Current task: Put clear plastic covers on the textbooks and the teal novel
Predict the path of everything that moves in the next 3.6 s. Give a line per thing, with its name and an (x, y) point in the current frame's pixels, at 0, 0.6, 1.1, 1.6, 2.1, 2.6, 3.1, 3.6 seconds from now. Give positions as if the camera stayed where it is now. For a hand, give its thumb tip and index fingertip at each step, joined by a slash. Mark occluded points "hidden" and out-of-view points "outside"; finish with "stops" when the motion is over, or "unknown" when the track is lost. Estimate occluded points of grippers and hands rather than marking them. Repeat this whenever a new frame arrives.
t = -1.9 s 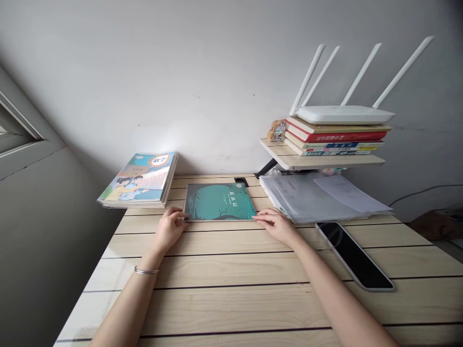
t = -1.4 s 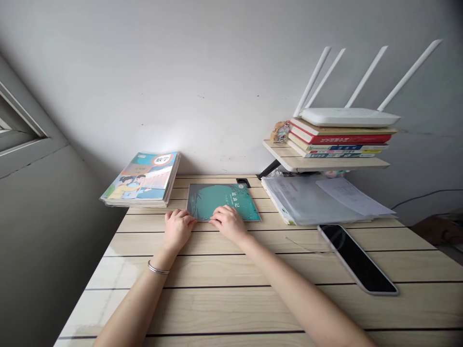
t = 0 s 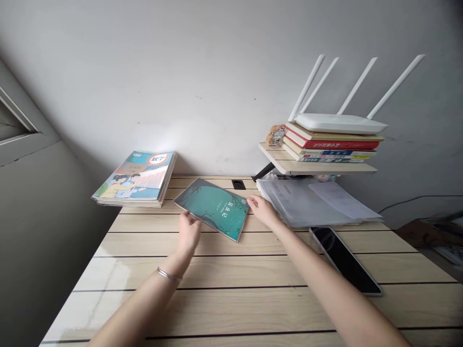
left hand: (198, 221)/(195, 209) (196, 203)/(199, 202) (192, 229)/(198, 228) (192, 227)/(196, 229) (194, 226)/(195, 232) (191, 232)/(192, 222) (193, 230)/(196, 225) (200, 215)/(200, 217)
right hand: (249, 201)/(246, 198) (239, 218)/(244, 224) (239, 217)/(245, 224) (197, 233)/(197, 230) (223, 230)/(222, 233) (246, 230)/(242, 233) (248, 231)/(243, 234) unknown

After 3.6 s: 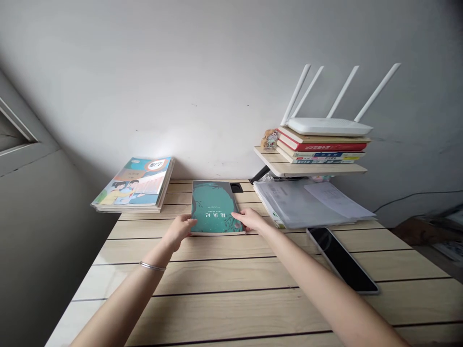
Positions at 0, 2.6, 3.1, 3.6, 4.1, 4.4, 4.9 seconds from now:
left hand: (198, 219)/(199, 221) (196, 197)/(195, 201) (194, 196)/(192, 200) (190, 214)/(188, 204) (205, 223)/(199, 208) (201, 219)/(196, 207) (194, 196)/(190, 188)

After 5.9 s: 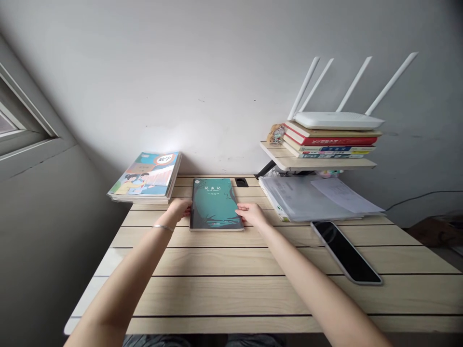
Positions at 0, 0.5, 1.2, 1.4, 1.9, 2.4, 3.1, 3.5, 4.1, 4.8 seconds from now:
teal novel: (215, 202) (218, 201) (228, 205) (210, 190) (142, 168) (144, 172) (146, 171) (148, 171) (215, 198) (218, 207)
stack of colorful textbooks: (148, 175) (148, 175) (148, 175) (148, 175) (148, 175) (148, 175) (145, 196) (148, 194) (219, 232) (220, 240)
left hand: (197, 203)/(192, 203) (207, 205)/(203, 198) (205, 210)/(205, 203) (184, 194)/(184, 193) unknown
right hand: (236, 211)/(235, 204) (238, 210)/(237, 205) (250, 204)/(254, 214) (234, 190)/(239, 198) (161, 166)/(170, 175) (162, 173)/(168, 179) (163, 173)/(170, 176) (162, 173)/(167, 178) (230, 202)/(230, 206) (234, 203)/(237, 207)

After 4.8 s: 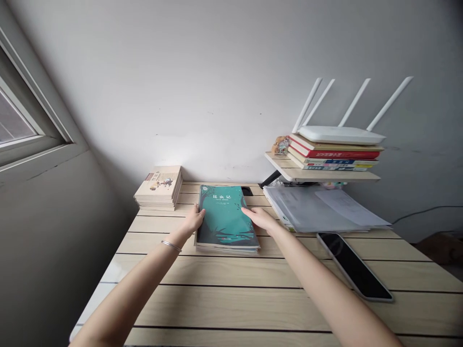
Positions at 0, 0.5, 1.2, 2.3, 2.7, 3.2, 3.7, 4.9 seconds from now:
teal novel: (225, 215) (225, 215) (224, 215) (215, 203) (201, 195) stops
stack of colorful textbooks: (226, 249) (227, 249) (227, 249) (217, 232) (200, 220) stops
left hand: (205, 210)/(205, 207) (207, 212)/(207, 207) (208, 209)/(205, 210) (201, 230)/(191, 210) (183, 224)/(175, 204) (183, 223)/(174, 208) (181, 222)/(176, 208) (181, 221)/(179, 212)

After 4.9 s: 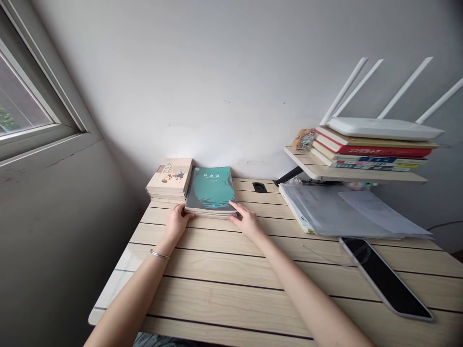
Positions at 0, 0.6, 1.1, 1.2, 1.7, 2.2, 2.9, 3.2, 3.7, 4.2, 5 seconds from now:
right hand: (229, 217)/(227, 202) (231, 219)/(230, 203) (230, 219)/(229, 203) (230, 219)/(229, 203) (229, 220)/(227, 201) (231, 219)/(228, 200) (260, 245)/(254, 234) stops

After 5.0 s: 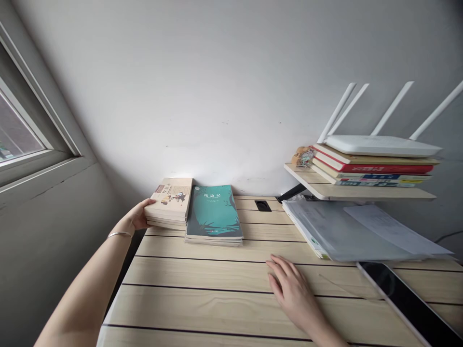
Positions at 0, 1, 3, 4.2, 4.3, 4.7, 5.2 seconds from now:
teal novel: (213, 211) (213, 211) (213, 211) (213, 211) (213, 211) (215, 229) (215, 229)
stack of small beige books: (170, 200) (122, 297) hidden (206, 193) stops
left hand: (156, 201)/(157, 206) (81, 325)/(93, 313) (179, 206)/(180, 205) (196, 221)/(193, 215) (197, 223)/(193, 215) (200, 249)/(188, 223) (193, 244)/(188, 222)
right hand: (270, 274)/(265, 264) (170, 257)/(150, 279) unknown

